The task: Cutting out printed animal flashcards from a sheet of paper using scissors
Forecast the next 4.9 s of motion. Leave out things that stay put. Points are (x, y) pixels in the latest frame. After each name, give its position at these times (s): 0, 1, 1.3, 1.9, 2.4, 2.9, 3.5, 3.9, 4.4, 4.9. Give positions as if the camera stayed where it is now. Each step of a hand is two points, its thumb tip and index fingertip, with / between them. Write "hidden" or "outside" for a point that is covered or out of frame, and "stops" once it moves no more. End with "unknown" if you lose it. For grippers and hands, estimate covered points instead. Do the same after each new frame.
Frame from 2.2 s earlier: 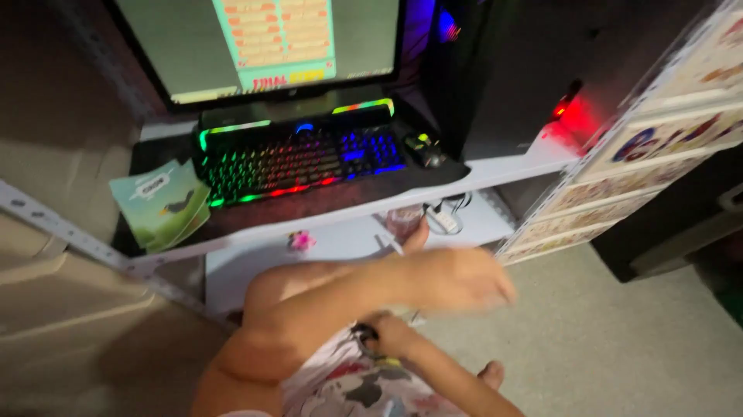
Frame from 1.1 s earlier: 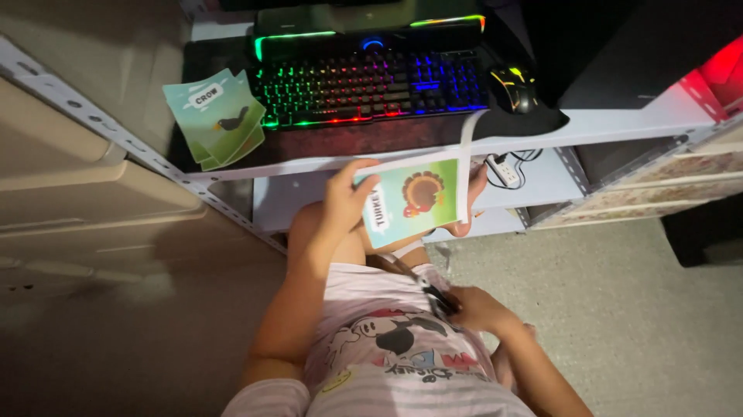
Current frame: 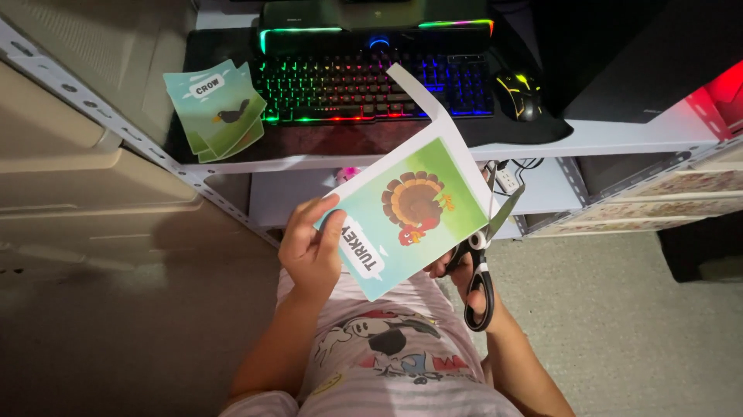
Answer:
black-handled scissors: (478, 248) (482, 247) (482, 246) (476, 252) (472, 256) (470, 255) (468, 257) stops
turkey flashcard: (404, 211) (409, 215) (408, 216) (400, 201) (400, 186) stops
left hand: (343, 215)/(336, 204) (345, 219)/(337, 208) (346, 219)/(338, 208) (359, 222)/(337, 188) (365, 220)/(351, 180) (367, 213)/(353, 174) (365, 214)/(353, 174) (366, 215)/(353, 176) stops
right hand: (479, 304)/(443, 260) (490, 307)/(445, 263) (490, 306)/(445, 264) (493, 309)/(447, 273) (491, 315)/(442, 281) (489, 312)/(439, 284) (486, 302)/(439, 288) (480, 303)/(440, 293) (475, 298)/(441, 298) (470, 297)/(444, 301)

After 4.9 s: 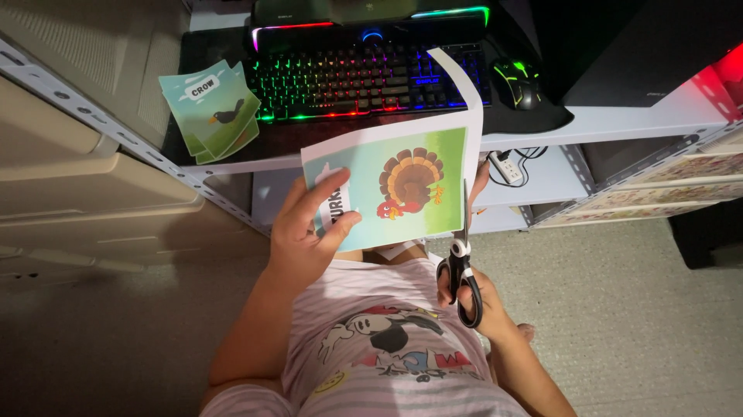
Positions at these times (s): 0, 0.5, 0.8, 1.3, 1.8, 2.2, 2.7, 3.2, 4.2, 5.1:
black-handled scissors: (459, 251) (466, 254) (467, 255) (475, 270) (474, 274) (479, 274) (475, 285) (455, 247) (479, 241) (479, 241)
turkey flashcard: (390, 186) (400, 201) (401, 201) (409, 214) (407, 216) (411, 223) (418, 208) (389, 169) (406, 183) (406, 188)
left hand: (355, 214)/(341, 178) (365, 225)/(352, 187) (363, 227)/(352, 188) (370, 236)/(363, 197) (370, 236)/(363, 198) (372, 239)/(367, 201) (389, 261)/(371, 204) (385, 217)/(338, 176) (390, 243)/(311, 206) (392, 247)/(316, 213)
right hand: (467, 291)/(442, 296) (472, 294)/(441, 292) (469, 291)/(443, 292) (476, 290)/(446, 286) (472, 288)/(449, 288) (476, 287)/(449, 282) (471, 282)/(449, 279) (446, 287)/(430, 270) (490, 292)/(447, 265) (489, 292)/(444, 263)

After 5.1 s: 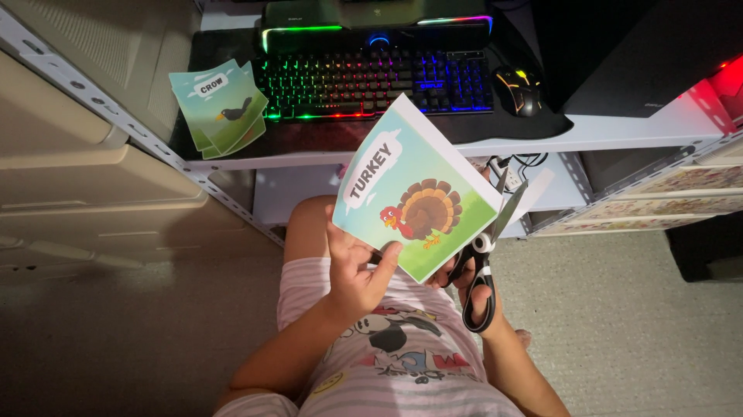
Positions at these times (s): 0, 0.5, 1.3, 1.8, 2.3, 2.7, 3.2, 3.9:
black-handled scissors: (482, 247) (483, 246) (465, 258) (460, 260) stops
turkey flashcard: (412, 191) (413, 190) (395, 168) (399, 165) (402, 164) (404, 164) (405, 164) (413, 177)
left hand: (396, 249)/(324, 213) (396, 248)/(321, 213) (398, 228)/(351, 179) (390, 220)/(355, 172) (385, 217)/(359, 173) (386, 216)/(368, 173) (385, 215)/(369, 173) (387, 224)/(380, 187)
right hand: (490, 297)/(446, 268) (494, 297)/(448, 269) (479, 301)/(437, 288) (474, 305)/(436, 294) (470, 307)/(436, 299) (466, 309)/(437, 300) (465, 307)/(439, 302) (462, 301)/(442, 302)

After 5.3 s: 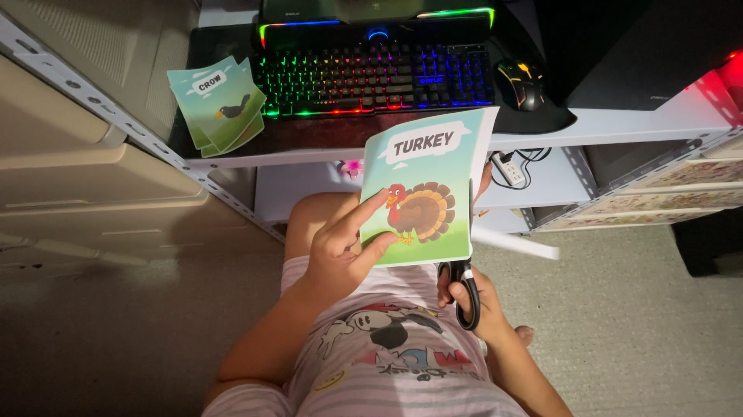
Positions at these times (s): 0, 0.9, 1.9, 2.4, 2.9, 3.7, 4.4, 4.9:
black-handled scissors: (464, 271) (470, 290) (480, 295) (481, 296) (488, 294) (499, 245) stops
turkey flashcard: (420, 189) (428, 205) (439, 233) (439, 232) (442, 239) (428, 244) (428, 245) (424, 238)
left hand: (393, 236)/(382, 196) (399, 249)/(392, 207) (413, 267)/(410, 220) (417, 267)/(414, 218) (413, 274)/(414, 227) (388, 266)/(406, 229) (387, 269)/(405, 231) (379, 265)/(399, 225)
right hand: (451, 282)/(439, 291) (453, 281)/(446, 287) (456, 272)/(447, 278) (460, 273)/(451, 279) (466, 270)/(455, 275) (474, 270)/(468, 275) (477, 272)/(476, 284) (483, 281)/(465, 271)

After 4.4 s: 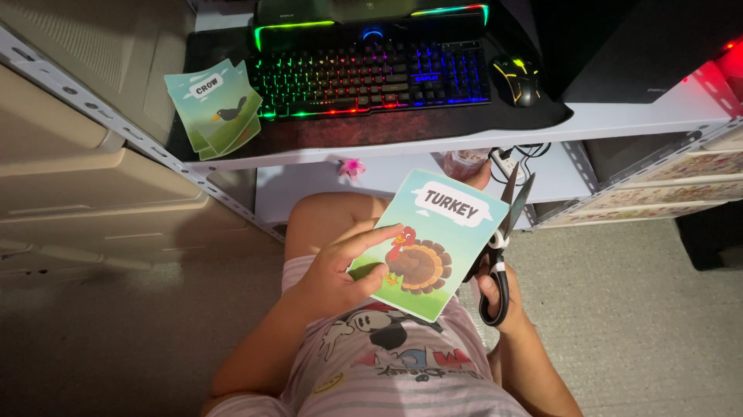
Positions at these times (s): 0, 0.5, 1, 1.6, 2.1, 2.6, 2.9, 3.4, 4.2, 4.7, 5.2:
black-handled scissors: (497, 244) (494, 244) (486, 250) (480, 233) (455, 233) (435, 249) (446, 263) (438, 269) (480, 275) (512, 283) (469, 213)
turkey flashcard: (427, 243) (423, 237) (402, 225) (285, 108) (207, 89) (212, 110) stops
llama and hen flashcard sheet: hidden hidden hidden hidden hidden hidden (47, 313) (277, 229) (299, 221) (346, 229) (391, 240)
left hand: (385, 268)/(402, 230) (376, 264)/(395, 224) (353, 238)/(377, 208) (270, 158)/(264, 116) (181, 70)/(128, 25) (476, 148)/(483, 169) (511, 197)/(509, 217) (303, 239)/(291, 235) (312, 247)/(312, 236) (376, 279)/(391, 248) (404, 296)/(406, 299)
right hand: (474, 269)/(475, 281) (482, 278)/(464, 269) (474, 282)/(458, 277) (470, 263)/(469, 259) (452, 257)/(455, 266) (442, 266)/(443, 269) (452, 274)/(460, 270) (446, 290)/(461, 279) (480, 288)/(484, 283) (505, 299)/(526, 314) (444, 226)/(443, 235)

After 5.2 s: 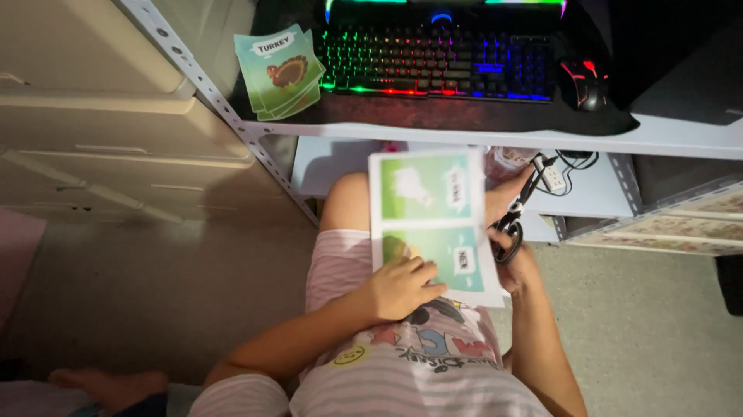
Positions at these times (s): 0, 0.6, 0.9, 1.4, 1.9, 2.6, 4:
black-handled scissors: (514, 211) (496, 215) (497, 223) (484, 298) (477, 301) (478, 285) (474, 238)
llama and hen flashcard sheet: (430, 226) (427, 228) (430, 232) (430, 227) (404, 142) (400, 131) (405, 139)
white paper border offcut: (497, 290) (532, 294) stops
left hand: (436, 283)/(437, 286) (407, 279)/(400, 263) (392, 246)/(401, 209) (400, 234)/(409, 215) (371, 193)/(364, 171) (370, 192)/(360, 169) (412, 209)/(411, 187)
right hand: (486, 220)/(482, 230) (465, 236)/(473, 237) (473, 241)/(477, 243) (495, 282)/(492, 299) (474, 295)/(481, 314) (484, 284)/(479, 291) (471, 267)/(454, 239)

